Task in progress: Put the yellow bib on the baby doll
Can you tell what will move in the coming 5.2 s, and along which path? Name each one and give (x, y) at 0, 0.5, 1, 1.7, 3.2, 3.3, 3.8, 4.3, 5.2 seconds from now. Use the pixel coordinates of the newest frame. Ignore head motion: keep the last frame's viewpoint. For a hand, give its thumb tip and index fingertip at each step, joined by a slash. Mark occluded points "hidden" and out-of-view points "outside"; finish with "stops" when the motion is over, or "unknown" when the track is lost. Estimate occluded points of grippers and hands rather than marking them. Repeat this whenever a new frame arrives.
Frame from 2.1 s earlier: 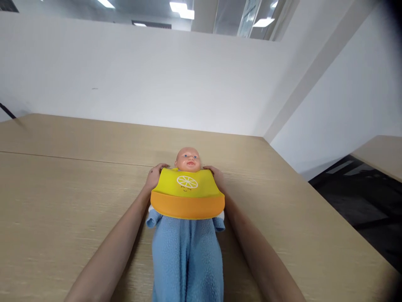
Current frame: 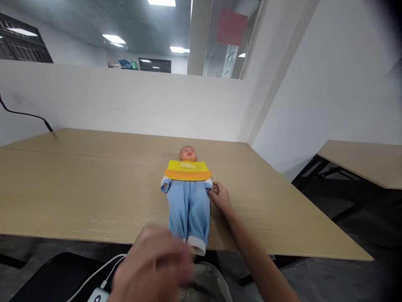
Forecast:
right hand: (209, 189)/(210, 185) (209, 189)/(210, 185) (208, 189)/(209, 186) (198, 247)/(192, 229) (195, 241)/(196, 230) (194, 242)/(196, 230) (197, 243)/(193, 233) (197, 242)/(192, 237) (195, 239)/(192, 235)

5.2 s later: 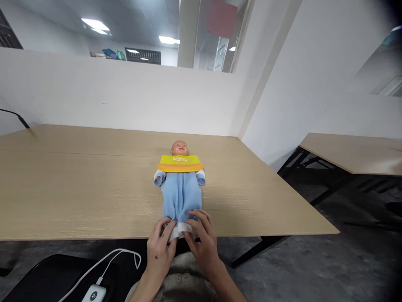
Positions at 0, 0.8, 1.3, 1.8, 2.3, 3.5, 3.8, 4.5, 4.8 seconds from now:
left hand: (171, 232)/(177, 221) (173, 230)/(181, 221) (173, 230)/(181, 221) (171, 229)/(179, 222) (171, 229)/(179, 221) (170, 229)/(179, 219) (171, 228)/(179, 219) (175, 231)/(179, 224) (175, 237)/(178, 238)

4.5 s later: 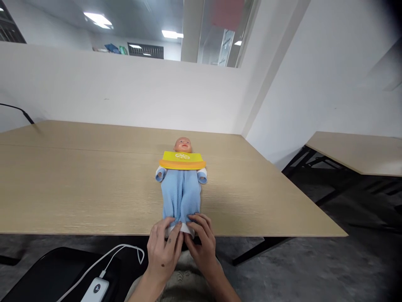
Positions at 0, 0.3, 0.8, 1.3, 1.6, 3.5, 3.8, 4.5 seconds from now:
yellow bib with orange pocket: (182, 160) (182, 160) (182, 160) (182, 160) (182, 160) (184, 161) (184, 163) (183, 182)
baby doll in blue overalls: (182, 178) (182, 178) (182, 178) (182, 178) (182, 178) (184, 182) (184, 184) (183, 207)
left hand: (177, 229)/(181, 223) (177, 235)/(180, 236) (179, 231)/(176, 244) (180, 232)/(175, 241) (178, 231)/(175, 241) (175, 144)/(179, 149) (175, 145)/(181, 151) (174, 158)/(178, 160)
right hand: (189, 230)/(187, 226) (189, 231)/(188, 226) (190, 230)/(188, 226) (192, 229)/(187, 224) (193, 229)/(187, 225) (191, 149)/(188, 151) (192, 152)/(188, 153) (195, 162)/(191, 160)

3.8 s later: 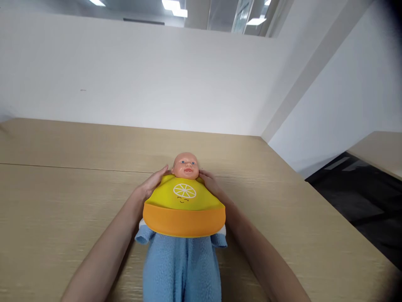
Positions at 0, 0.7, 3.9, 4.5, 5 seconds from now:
yellow bib with orange pocket: (185, 205) (182, 243) (185, 272) (187, 273) (187, 267)
baby doll in blue overalls: (183, 242) outside outside stops
left hand: (172, 166)/(180, 172) (169, 195)/(175, 192) (174, 228)/(176, 211) (158, 218)/(159, 207) (152, 225)/(152, 212)
right hand: (198, 175)/(192, 174) (202, 196)/(195, 189) (207, 194)/(205, 202) (206, 215)/(207, 195) (159, 214)/(156, 211)

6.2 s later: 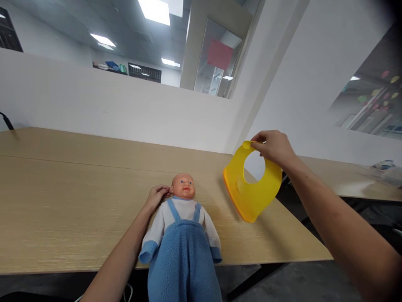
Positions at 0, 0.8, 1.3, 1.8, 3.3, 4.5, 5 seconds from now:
yellow bib with orange pocket: (250, 185) (233, 215) (231, 214) (234, 214) stops
left hand: (169, 189)/(170, 189) (169, 191)/(169, 190) (168, 195)/(168, 195) (157, 217)/(161, 209) (144, 252)/(143, 241) (144, 253)/(145, 238) unknown
right hand: (249, 143)/(251, 145) (258, 200)/(258, 198) (262, 213)/(260, 210) (262, 231)/(261, 226) (216, 250)/(218, 238) (215, 250)/(216, 234) (227, 230)/(221, 219)

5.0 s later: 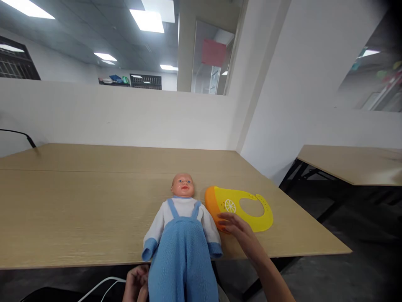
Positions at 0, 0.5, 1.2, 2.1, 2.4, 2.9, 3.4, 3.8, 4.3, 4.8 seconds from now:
baby doll in blue overalls: (183, 237) (183, 234) (183, 211) (180, 184) stops
right hand: (225, 225)/(219, 215) (190, 176)/(179, 182) (195, 164)/(179, 169) (192, 153)/(181, 157) (189, 152)/(178, 157) (193, 157)/(190, 163) (202, 215)/(196, 201) (190, 226)/(186, 216) (188, 227)/(188, 220) (188, 227)/(190, 216)

